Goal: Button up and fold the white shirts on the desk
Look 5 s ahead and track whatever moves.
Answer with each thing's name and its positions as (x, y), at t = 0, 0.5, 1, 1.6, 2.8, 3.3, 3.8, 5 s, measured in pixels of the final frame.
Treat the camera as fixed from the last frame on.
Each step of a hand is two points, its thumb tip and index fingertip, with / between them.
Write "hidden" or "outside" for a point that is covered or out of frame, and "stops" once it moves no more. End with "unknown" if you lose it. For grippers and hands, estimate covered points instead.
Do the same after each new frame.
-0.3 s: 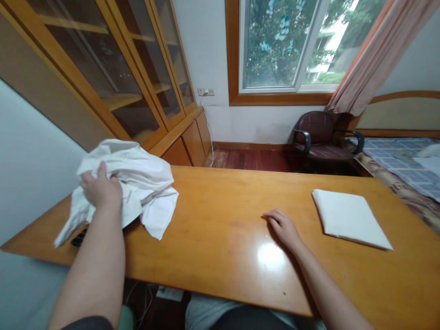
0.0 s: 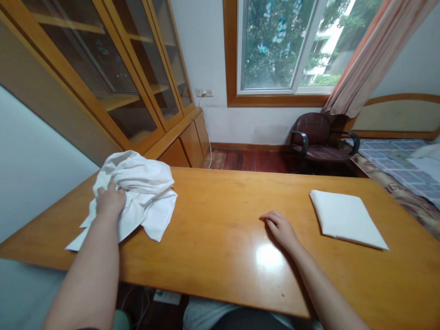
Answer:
white collared shirt: (346, 218) (346, 218) (346, 213) (262, 207) (263, 211) (268, 212) (271, 211) (258, 207)
left hand: (124, 187)/(119, 184) (169, 199)/(170, 189) (226, 217)/(233, 210) (224, 215)/(227, 208) (229, 220)/(233, 211) (250, 239)/(253, 224) (222, 212)/(224, 212) (222, 218)/(224, 204)
right hand: (268, 219)/(261, 220) (304, 214)/(303, 206) (325, 223)/(333, 211) (284, 208)/(280, 201) (289, 209)/(283, 210) (306, 221)/(301, 217) (272, 223)/(266, 217) (297, 194)/(291, 193)

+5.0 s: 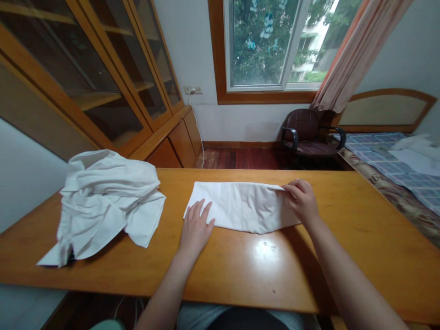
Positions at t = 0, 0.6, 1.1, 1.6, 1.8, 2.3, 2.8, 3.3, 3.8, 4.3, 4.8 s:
white collared shirt: (246, 206) (257, 230) (252, 212) (242, 207) (240, 223) (240, 229) (243, 233) (248, 231) (244, 238) (229, 236) (226, 254)
left hand: (212, 219)/(214, 204) (227, 198)/(231, 191) (215, 191)/(214, 191) (187, 221)/(188, 225) (189, 251)/(190, 248) (208, 227)/(212, 214) (229, 234)/(225, 219) (223, 215)/(227, 203) (240, 219)/(232, 206) (212, 215)/(228, 203) (206, 232)/(223, 219)
right hand: (286, 190)/(281, 190) (289, 213)/(288, 213) (289, 190)/(288, 190) (297, 231)/(296, 231) (290, 227)/(287, 227) (272, 228)/(272, 221) (254, 215)/(249, 210) (257, 203)/(257, 195) (259, 219)/(268, 220) (227, 272)/(236, 276) (272, 227)/(259, 218)

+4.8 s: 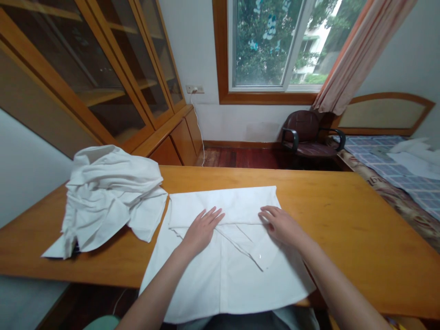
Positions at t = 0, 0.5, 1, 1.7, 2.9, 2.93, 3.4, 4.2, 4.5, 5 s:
white collared shirt: (227, 249) (229, 258) (229, 259) (227, 257) (230, 244) (230, 245) (231, 255) (231, 262) (229, 254) (231, 256)
left hand: (208, 228)/(224, 215) (184, 226)/(191, 221) (193, 205)/(193, 204) (180, 216)/(183, 215) (215, 234)/(218, 223) (215, 234)/(218, 224) (213, 277)/(219, 264) (208, 203)/(210, 191) (209, 192)/(210, 183) (222, 219)/(226, 211)
right hand: (272, 224)/(260, 216) (285, 223)/(281, 223) (285, 193)/(282, 194) (290, 205)/(287, 207) (257, 238)/(250, 225) (257, 238)/(250, 226) (268, 277)/(256, 258) (253, 214)/(242, 206) (245, 200)/(240, 190) (248, 214)/(244, 207)

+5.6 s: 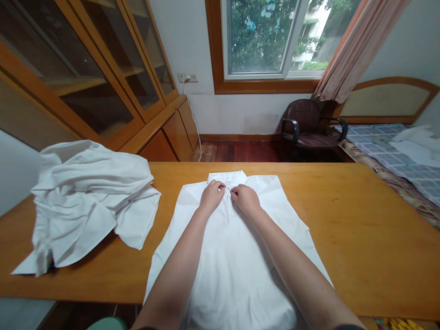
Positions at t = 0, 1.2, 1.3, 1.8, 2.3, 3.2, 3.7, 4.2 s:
white collared shirt: (232, 256) (229, 245) stops

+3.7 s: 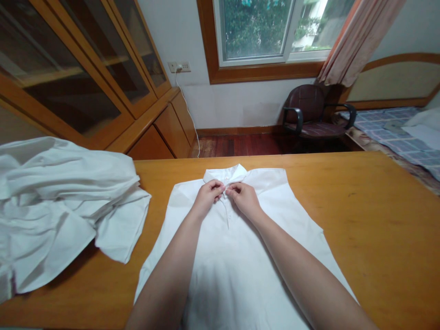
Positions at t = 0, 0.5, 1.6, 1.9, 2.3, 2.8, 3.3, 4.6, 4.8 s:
white collared shirt: (231, 255) (231, 256) (231, 256) (231, 256) (231, 256) (231, 256) (230, 256) (234, 264) (237, 265)
left hand: (226, 188)/(223, 188) (227, 187)/(225, 189) (225, 186)/(224, 186) (225, 186)/(224, 186) (225, 186)/(224, 186) (225, 186)/(224, 186) (225, 185)/(226, 187) (217, 185)/(219, 184) (216, 185)/(218, 182)
right hand: (227, 190)/(226, 191) (228, 189)/(227, 192) (227, 190)/(228, 191) (228, 189)/(229, 191) (229, 189)/(229, 191) (229, 189)/(229, 191) (231, 186)/(232, 186) (242, 205)/(238, 203) (256, 220)/(252, 210)

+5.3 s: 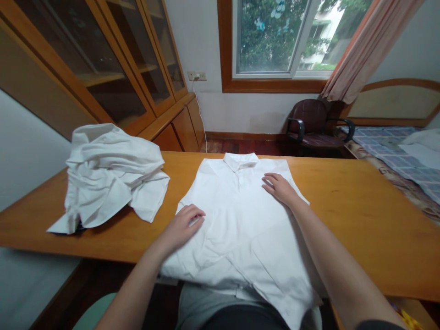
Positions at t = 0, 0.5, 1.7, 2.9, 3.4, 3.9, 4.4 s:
white collared shirt: (243, 225) (250, 224) (256, 222) (257, 218) stops
left hand: (202, 220)/(204, 218) (210, 217)/(211, 213) (223, 211)/(220, 212) (227, 204)/(226, 207) (227, 202)/(227, 206) (227, 204)/(228, 206) (230, 205)/(227, 205)
right hand: (264, 185)/(262, 180) (268, 179)/(264, 176) (228, 211)/(230, 215) (223, 214)/(231, 211) (228, 208)/(232, 215) stops

